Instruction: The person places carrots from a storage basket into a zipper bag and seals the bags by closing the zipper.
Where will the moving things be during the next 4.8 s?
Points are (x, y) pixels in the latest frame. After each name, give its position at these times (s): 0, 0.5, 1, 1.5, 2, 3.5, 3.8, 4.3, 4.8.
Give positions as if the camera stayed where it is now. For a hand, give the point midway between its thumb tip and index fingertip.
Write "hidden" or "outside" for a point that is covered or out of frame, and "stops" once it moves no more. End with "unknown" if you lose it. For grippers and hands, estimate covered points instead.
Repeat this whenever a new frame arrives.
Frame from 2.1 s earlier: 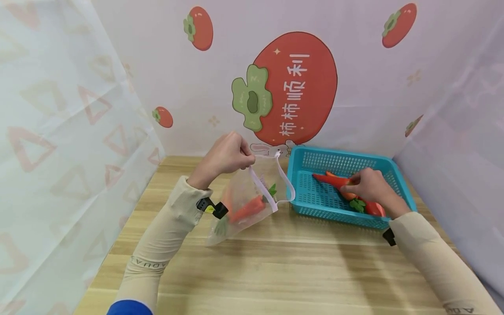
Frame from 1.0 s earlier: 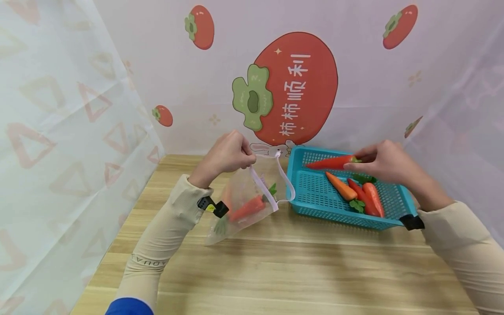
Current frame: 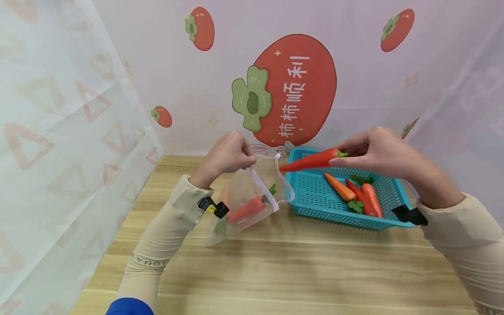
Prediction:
red chili pepper: (313, 161) (314, 157) (298, 164) (282, 173) (267, 179) (246, 194) stops
right hand: (335, 161) (335, 156) (315, 163) (295, 173) (276, 179) (332, 181) (348, 187) (364, 197) (374, 212)

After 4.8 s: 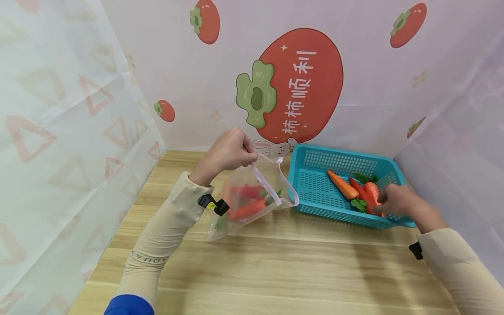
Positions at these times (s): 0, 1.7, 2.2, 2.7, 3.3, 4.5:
red chili pepper: (363, 194) (360, 192) (364, 185) (363, 180) (359, 173) (339, 166)
right hand: (379, 212) (376, 212) (380, 199) (378, 189) (377, 178) (365, 171)

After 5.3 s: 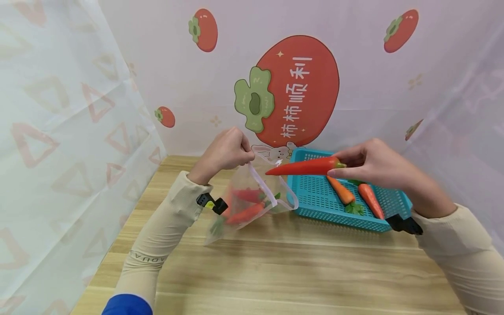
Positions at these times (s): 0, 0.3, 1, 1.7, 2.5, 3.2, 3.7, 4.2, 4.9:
red chili pepper: (306, 167) (296, 170) (274, 178) (255, 205) stops
right hand: (331, 172) (319, 174) (291, 180) (297, 179) (353, 183) (376, 204) unknown

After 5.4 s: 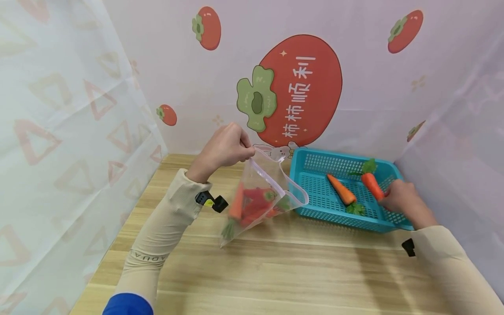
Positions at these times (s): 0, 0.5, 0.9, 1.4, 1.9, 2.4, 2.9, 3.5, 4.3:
red-orange carrot with leaves: (374, 187) (368, 178) (360, 174) (349, 173) (339, 171) (317, 179) (300, 181) (281, 177) (262, 188)
right hand: (387, 206) (381, 197) (374, 193) (364, 192) (358, 190) (338, 194) (321, 194) (299, 185) (324, 184)

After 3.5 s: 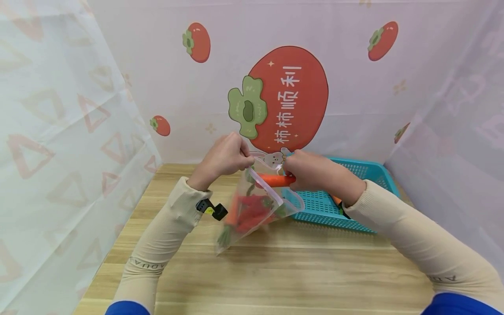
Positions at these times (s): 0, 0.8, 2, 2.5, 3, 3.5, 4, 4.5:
red-orange carrot with leaves: (272, 180) (254, 192) stops
orange carrot with leaves: (336, 199) (336, 199) (336, 199) (336, 199) (332, 189) (330, 189) (330, 189) (332, 181)
right hand: (289, 187) (314, 186) (348, 202) (346, 206) (344, 207) (344, 205) (344, 204) (345, 198)

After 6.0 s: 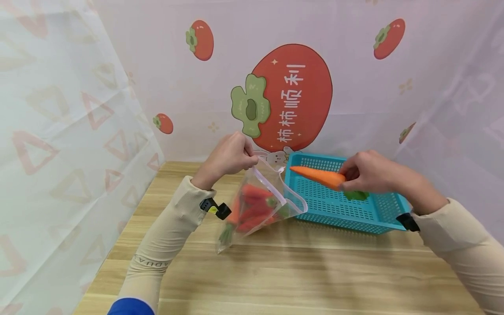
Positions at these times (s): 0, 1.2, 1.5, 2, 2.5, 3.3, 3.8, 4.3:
orange carrot with leaves: (320, 177) (287, 178) (279, 179) (264, 185) (250, 220) (250, 220) (246, 223) hidden
left hand: (251, 163) (252, 163) (253, 163) (251, 163) (248, 162) (249, 162) (249, 163) (265, 204)
right hand: (339, 188) (304, 188) (295, 186) (278, 187) (274, 172) (278, 173) (277, 171) (278, 168)

